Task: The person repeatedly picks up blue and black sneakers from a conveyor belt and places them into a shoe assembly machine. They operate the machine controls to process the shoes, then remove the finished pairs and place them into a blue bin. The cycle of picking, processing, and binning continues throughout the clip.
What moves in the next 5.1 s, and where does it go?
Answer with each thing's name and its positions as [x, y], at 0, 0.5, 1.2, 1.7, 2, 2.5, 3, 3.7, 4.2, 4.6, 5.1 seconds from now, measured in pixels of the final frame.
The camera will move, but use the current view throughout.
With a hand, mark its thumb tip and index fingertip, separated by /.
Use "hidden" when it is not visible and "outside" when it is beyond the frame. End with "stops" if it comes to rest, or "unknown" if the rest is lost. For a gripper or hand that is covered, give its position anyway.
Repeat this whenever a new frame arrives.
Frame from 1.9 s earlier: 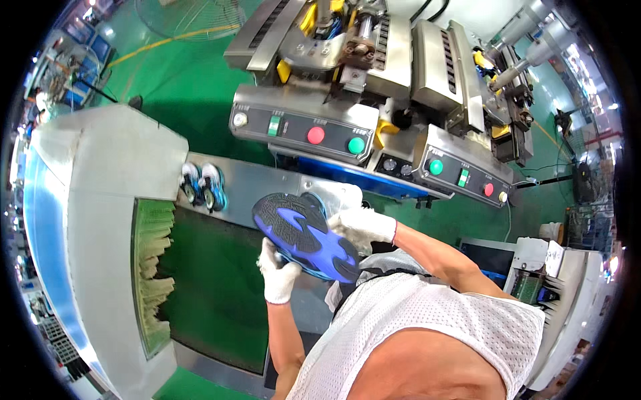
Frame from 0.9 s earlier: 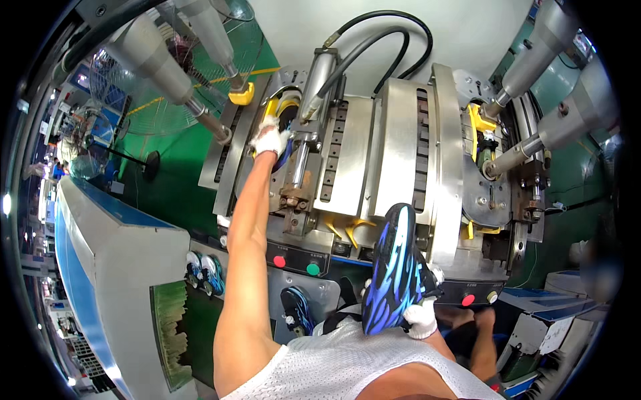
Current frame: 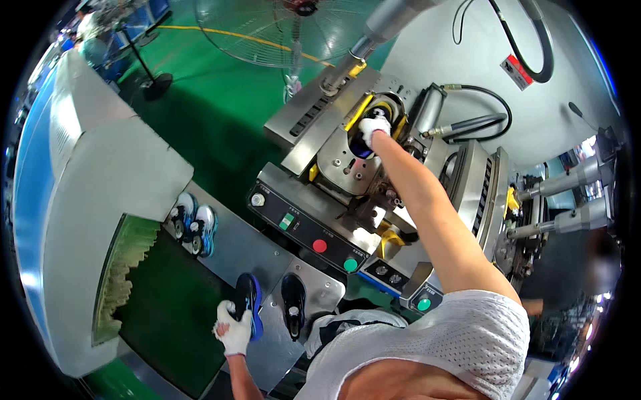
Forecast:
black and blue sneaker: [369, 135] [361, 124] [372, 105] [372, 105] [372, 105] hidden hidden hidden hidden hidden hidden
black and blue sneaker: [247, 303] [262, 313] [255, 307] [257, 305] [279, 305] [414, 368] outside stops
black and blue sneaker: [292, 304] [292, 304] [292, 304] [292, 292] [302, 315] [416, 385] outside outside stops
left hand: [247, 314]/[230, 305] [267, 326]/[248, 326] [278, 313]/[260, 309] [281, 315]/[260, 304] [291, 316]/[271, 301] [387, 368]/[388, 343] outside/[483, 387] [359, 338]/[352, 330] [208, 326]/[200, 321] [138, 307]/[128, 305] [121, 308]/[116, 309]
right hand: [367, 123]/[371, 120] [359, 117]/[365, 120] [346, 259]/[347, 234] [289, 304]/[307, 298] [305, 316]/[312, 314] [405, 382]/[408, 378] outside [427, 356]/[433, 346] [332, 325]/[336, 310] [294, 317]/[297, 297] [272, 322]/[269, 302]

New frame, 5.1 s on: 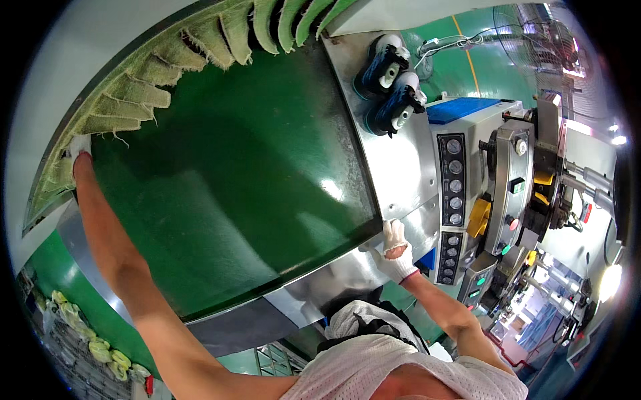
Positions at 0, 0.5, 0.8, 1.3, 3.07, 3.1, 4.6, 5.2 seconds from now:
black and blue sneaker: hidden hidden hidden [533, 308] [414, 232] [414, 228] [417, 241] [413, 236]
black and blue sneaker: hidden [193, 266] [386, 264] [480, 311] [500, 236] [502, 241] hidden hidden
left hand: [93, 129]/[84, 128] [182, 222]/[172, 217] [368, 266]/[369, 254] [510, 311]/[521, 310] [406, 238]/[397, 218] [406, 238]/[395, 218] [152, 57]/[138, 54] [249, 131]/[229, 112]
right hand: [371, 248]/[387, 226] [367, 244]/[381, 218] [371, 280]/[388, 244] [479, 317]/[477, 308] [510, 245]/[510, 244] [512, 246]/[515, 245] [424, 244]/[437, 231] [418, 237]/[432, 227]

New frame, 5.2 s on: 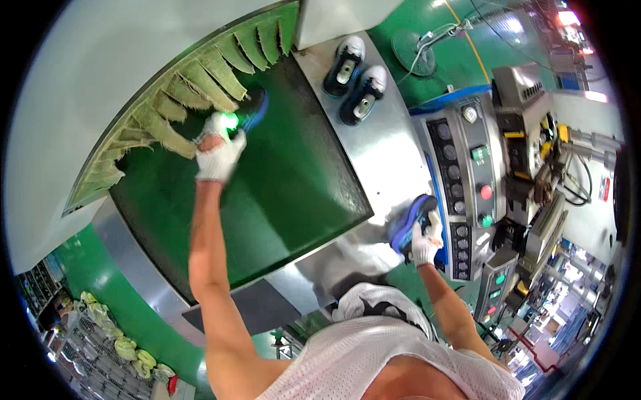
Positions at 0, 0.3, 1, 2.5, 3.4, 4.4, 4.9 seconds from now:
black and blue sneaker: hidden hidden [579, 200] [459, 205] [387, 216] [393, 216] [464, 318]
black and blue sneaker: [414, 224] [411, 219] [410, 227] [410, 227] [410, 227] [425, 228] [458, 341]
black and blue sneaker: [243, 113] [314, 206] [515, 261] [520, 128] [528, 119] hidden hidden
left hand: [242, 131]/[226, 117] [312, 216]/[295, 199] [543, 256]/[535, 214] [411, 211]/[402, 191] [368, 228]/[347, 214] [374, 226]/[358, 205] [438, 309]/[443, 284]
right hand: [418, 224]/[432, 213] [406, 219]/[423, 204] [502, 278]/[503, 253] [524, 121]/[526, 121] [529, 105]/[527, 106] [405, 224]/[408, 231] [439, 327]/[434, 323]

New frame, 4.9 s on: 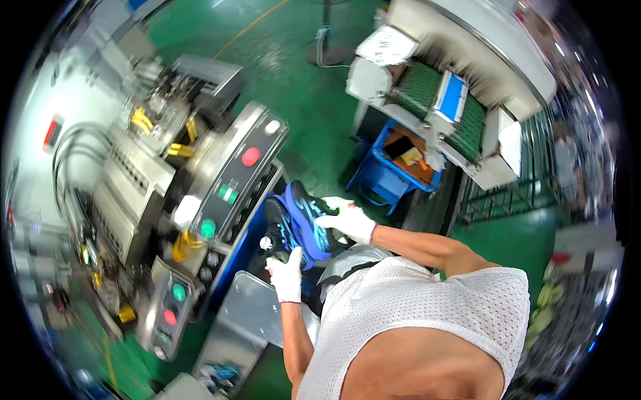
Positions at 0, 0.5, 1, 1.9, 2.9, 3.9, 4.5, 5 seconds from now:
black and blue sneaker: [282, 230] [423, 79] [424, 56] stops
black and blue sneaker: [312, 220] [477, 113] hidden hidden hidden [478, 92] stops
black and blue sneaker: [112, 138] [112, 138] [112, 138] [112, 138] [112, 138] [112, 138] [169, 129] [164, 130]
black and blue sneaker: hidden hidden hidden hidden hidden [247, 268] [278, 132] [224, 112]
left hand: [298, 249]/[274, 252] [425, 99]/[405, 80] [405, 122]/[399, 109] [315, 384]/[309, 390] outside [216, 256]/[188, 247] [177, 126]/[167, 139] [163, 140]/[152, 153]
right hand: [320, 224]/[324, 210] [473, 127]/[491, 123] [446, 81]/[453, 75] [288, 262]/[276, 254] [286, 265]/[280, 252] [243, 272]/[232, 254] [294, 146]/[289, 141] [234, 120]/[234, 115]

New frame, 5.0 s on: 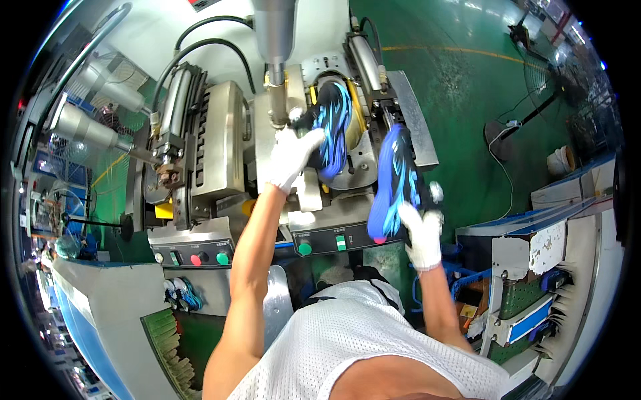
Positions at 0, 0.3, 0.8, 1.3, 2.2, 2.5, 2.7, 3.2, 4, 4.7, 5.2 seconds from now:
black and blue sneaker: [330, 128] [286, 267] [258, 309] [260, 308] [265, 305] [264, 300] [268, 298] [259, 304] [258, 310] stops
black and blue sneaker: hidden hidden hidden hidden hidden hidden hidden [184, 154] [184, 154] [182, 158] [183, 294]
black and blue sneaker: [399, 184] [350, 110] [354, 92] hidden hidden hidden hidden hidden [289, 120] hidden hidden
black and blue sneaker: hidden hidden hidden hidden hidden hidden [204, 381] [236, 374] [238, 270] [268, 231] [179, 163]
left hand: [320, 135]/[299, 127] [276, 291]/[258, 271] [272, 313]/[261, 316] [252, 320]/[246, 312] [210, 377]/[211, 379] [208, 379]/[209, 381] [209, 380]/[207, 384] [234, 373]/[228, 373] [167, 234]/[148, 222] [181, 154]/[167, 151] [190, 302]/[177, 300]
right hand: [400, 209]/[403, 192] [339, 107]/[351, 105] [328, 110]/[337, 99] [312, 235]/[295, 210] [268, 299]/[260, 284] [265, 296]/[257, 281] [270, 295]/[261, 282] [260, 312]/[253, 290] [250, 294]/[247, 269] [271, 262]/[275, 240] [172, 158]/[174, 156]

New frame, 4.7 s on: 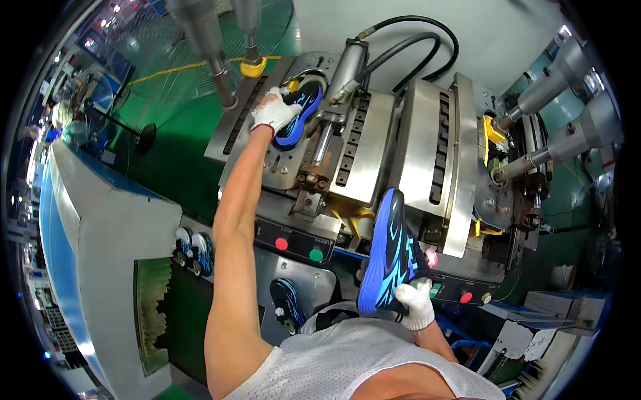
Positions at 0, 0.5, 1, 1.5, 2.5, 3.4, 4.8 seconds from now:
black and blue sneaker: [287, 305] [287, 305] [287, 305] [287, 305] [288, 299] outside hidden
black and blue sneaker: [297, 113] [225, 266] [263, 328] [263, 320] [264, 308] [495, 378] hidden
black and blue sneaker: [393, 254] [291, 115] [317, 109] [291, 116] hidden hidden hidden
left hand: [298, 108]/[279, 93] [228, 277]/[211, 268] [273, 338]/[254, 338] [280, 326]/[267, 329] [269, 318]/[258, 317] [482, 384]/[496, 364] [194, 310]/[184, 304]
right hand: [395, 290]/[386, 262] [287, 106]/[289, 104] [306, 104]/[315, 98] [270, 120]/[284, 98] [292, 297]/[303, 294] outside [356, 311]/[367, 298]

